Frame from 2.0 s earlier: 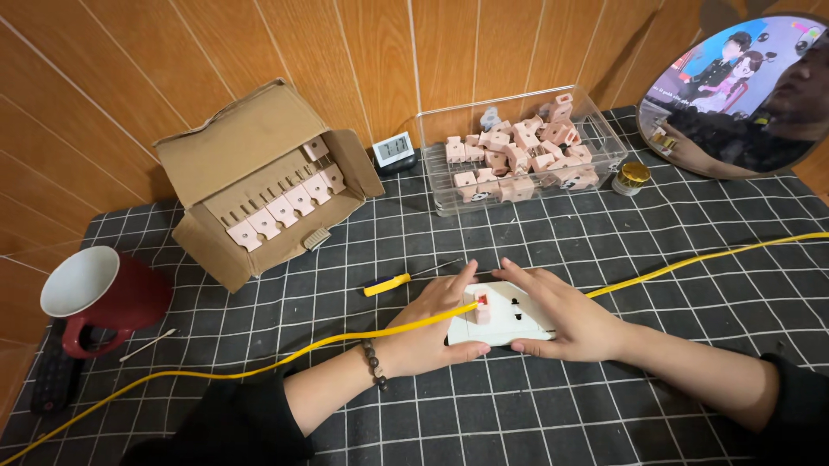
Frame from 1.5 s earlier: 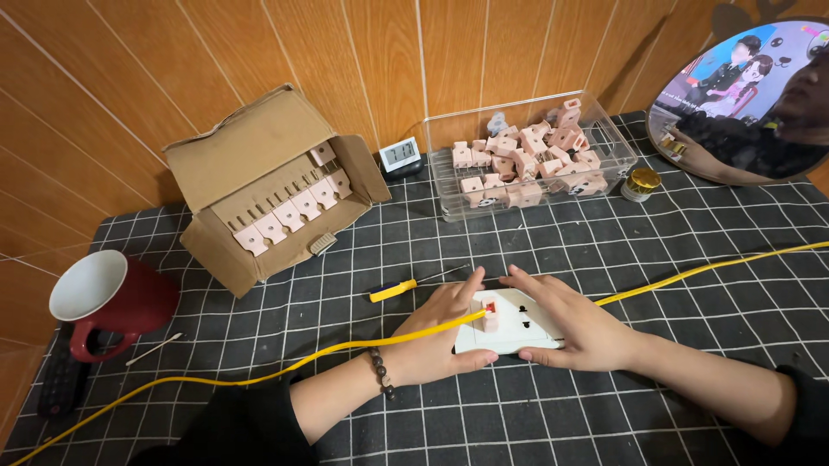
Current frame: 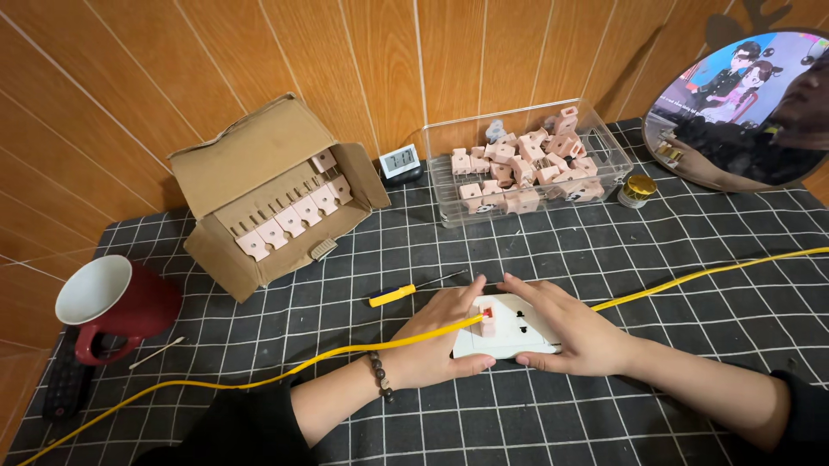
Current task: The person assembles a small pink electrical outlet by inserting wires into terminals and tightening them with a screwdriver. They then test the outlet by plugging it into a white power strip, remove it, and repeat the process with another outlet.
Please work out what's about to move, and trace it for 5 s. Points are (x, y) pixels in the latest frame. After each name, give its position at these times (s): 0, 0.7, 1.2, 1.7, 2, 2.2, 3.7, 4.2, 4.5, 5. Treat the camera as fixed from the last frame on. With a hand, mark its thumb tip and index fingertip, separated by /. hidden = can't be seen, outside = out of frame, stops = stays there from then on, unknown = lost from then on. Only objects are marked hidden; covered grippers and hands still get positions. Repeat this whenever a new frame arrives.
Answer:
left hand: (488, 364)/(488, 298) (490, 363)/(486, 275) (490, 364)/(481, 278) (490, 362)/(493, 293) (490, 363)/(486, 285) (490, 362)/(493, 297) (490, 364)/(495, 290) (489, 364)/(494, 290) (489, 365)/(489, 284) (490, 363)/(485, 280)
right hand: (518, 362)/(507, 279) (523, 360)/(509, 276) (520, 362)/(508, 281) (519, 362)/(502, 288) (519, 362)/(506, 284) (519, 361)/(501, 296) (516, 358)/(495, 296) (515, 359)/(498, 293) (519, 360)/(507, 276) (519, 359)/(510, 274)

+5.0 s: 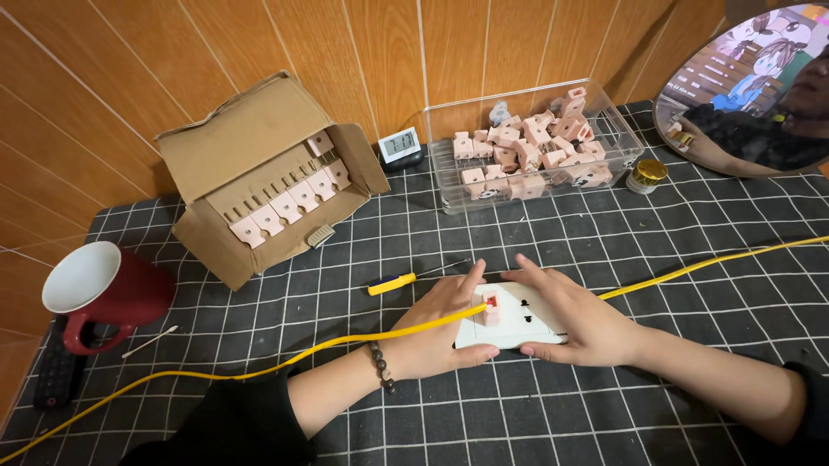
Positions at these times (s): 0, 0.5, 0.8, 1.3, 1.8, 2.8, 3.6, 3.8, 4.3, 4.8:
pink plug with yellow cord: (492, 309) (492, 309) (492, 309) (492, 309) (492, 309) (492, 309) (489, 294) (521, 300) (533, 303) (530, 304)
white power strip: (510, 316) (511, 316) (510, 317) (511, 317) (511, 316) (511, 316) (512, 320) (515, 325) (526, 328) (512, 316)
left hand: (493, 353)/(488, 268) (494, 355)/(491, 267) (493, 353)/(497, 275) (494, 355)/(495, 272) (495, 355)/(493, 271) (494, 353)/(491, 268) (490, 295)/(486, 285) (529, 309)/(519, 292) (536, 313)/(524, 292) (497, 352)/(489, 279)
right hand: (523, 349)/(515, 261) (524, 349)/(516, 259) (523, 348)/(500, 282) (522, 347)/(502, 280) (523, 348)/(503, 280) (526, 347)/(510, 268) (522, 351)/(505, 288) (524, 353)/(515, 267) (525, 352)/(522, 254) (524, 354)/(514, 267)

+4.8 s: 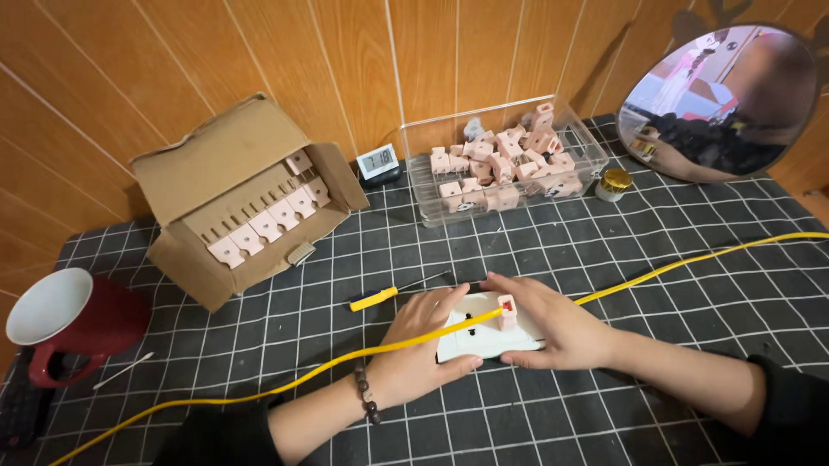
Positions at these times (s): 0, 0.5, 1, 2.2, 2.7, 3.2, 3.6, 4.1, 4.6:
right hand: (503, 362)/(490, 277) (503, 360)/(488, 289) (502, 360)/(487, 294) (502, 361)/(488, 285) (502, 359)/(488, 282) (501, 360)/(486, 291) stops

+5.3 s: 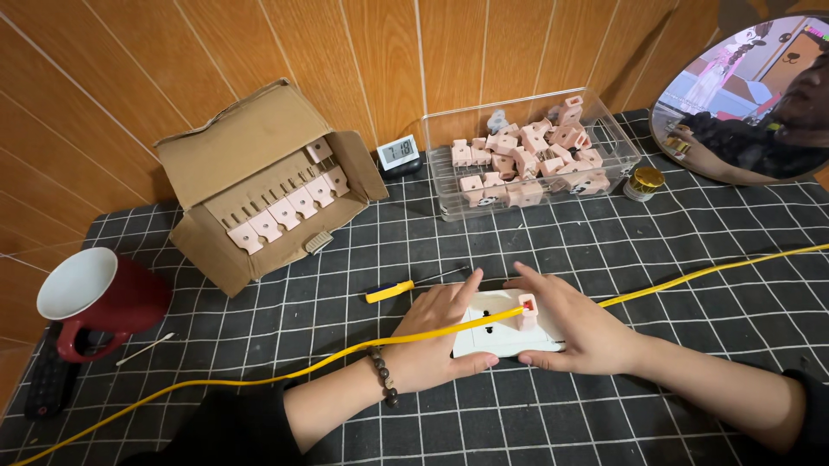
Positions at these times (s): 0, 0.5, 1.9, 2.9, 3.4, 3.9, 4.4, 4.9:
left hand: (493, 361)/(481, 275) (494, 361)/(482, 277) (492, 361)/(491, 290) stops
right hand: (522, 358)/(516, 268) (521, 358)/(516, 267) (521, 361)/(505, 292) stops

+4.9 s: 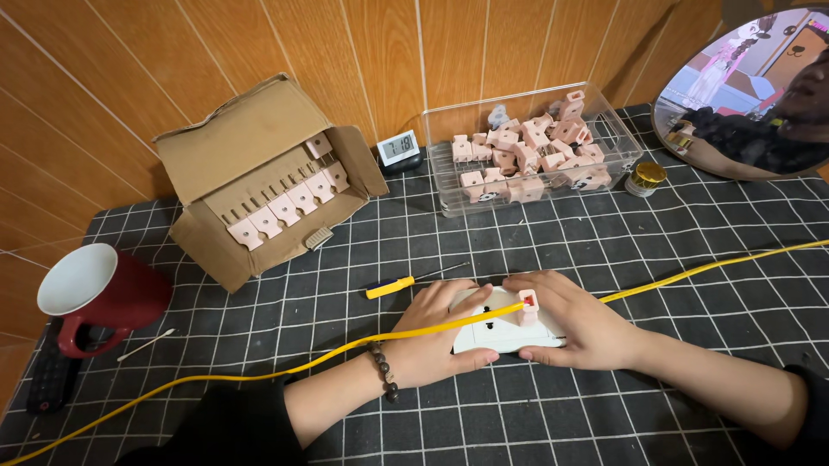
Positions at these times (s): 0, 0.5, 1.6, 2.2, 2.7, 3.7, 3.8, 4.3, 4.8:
pink plug with yellow cord: (528, 307) (528, 307) (528, 307) (528, 307) (528, 307) (528, 307) (528, 307) (528, 307) (525, 329)
left hand: (491, 357)/(491, 290) (492, 358)/(491, 288) (492, 357)/(491, 290) (494, 357)/(491, 279) (492, 358)/(491, 291) (493, 357)/(490, 278) (492, 357)/(491, 290) (492, 358)/(491, 288) (501, 389)/(522, 344)

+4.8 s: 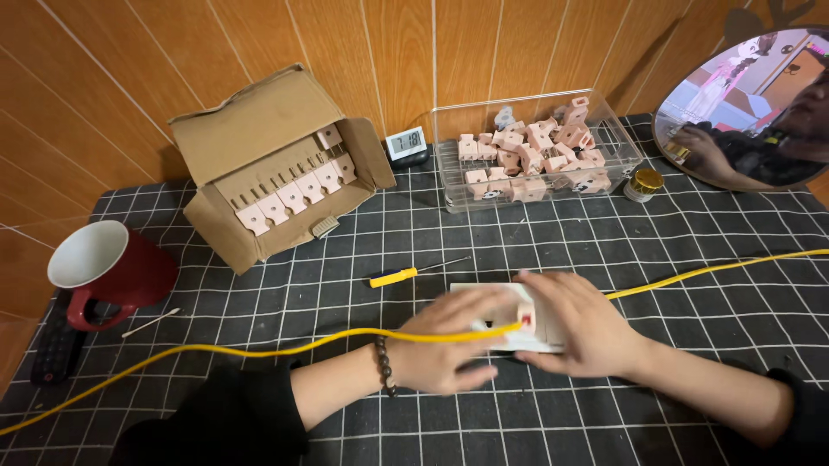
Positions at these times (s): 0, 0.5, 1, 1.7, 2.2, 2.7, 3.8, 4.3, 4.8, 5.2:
pink plug with yellow cord: (525, 318) (514, 335) (484, 279) (517, 293) (537, 276) (534, 272) (531, 270) (526, 273) stops
white power strip: (509, 317) (555, 304) (672, 257) stops
yellow-handled screwdriver: (400, 276) (400, 276) (400, 276) (400, 276) (409, 272) (454, 264) (451, 278) (452, 269) (445, 270) (446, 272)
left hand: (499, 375)/(521, 332) (500, 398)/(522, 358) (488, 338)/(487, 270) (502, 375)/(529, 314) (401, 277)/(409, 258) (448, 272)/(460, 256) (461, 292)/(481, 271) (448, 273)/(467, 252) (439, 260)/(454, 250) (442, 264)/(454, 252)
right hand: (519, 359)/(521, 278) (561, 353)/(582, 260) (664, 282)/(720, 226) (524, 277)/(509, 297) (554, 267)/(527, 263) (551, 262)/(511, 251) (544, 264)/(521, 252) (535, 269)/(518, 255) (531, 275)/(515, 260) (530, 273)/(514, 259)

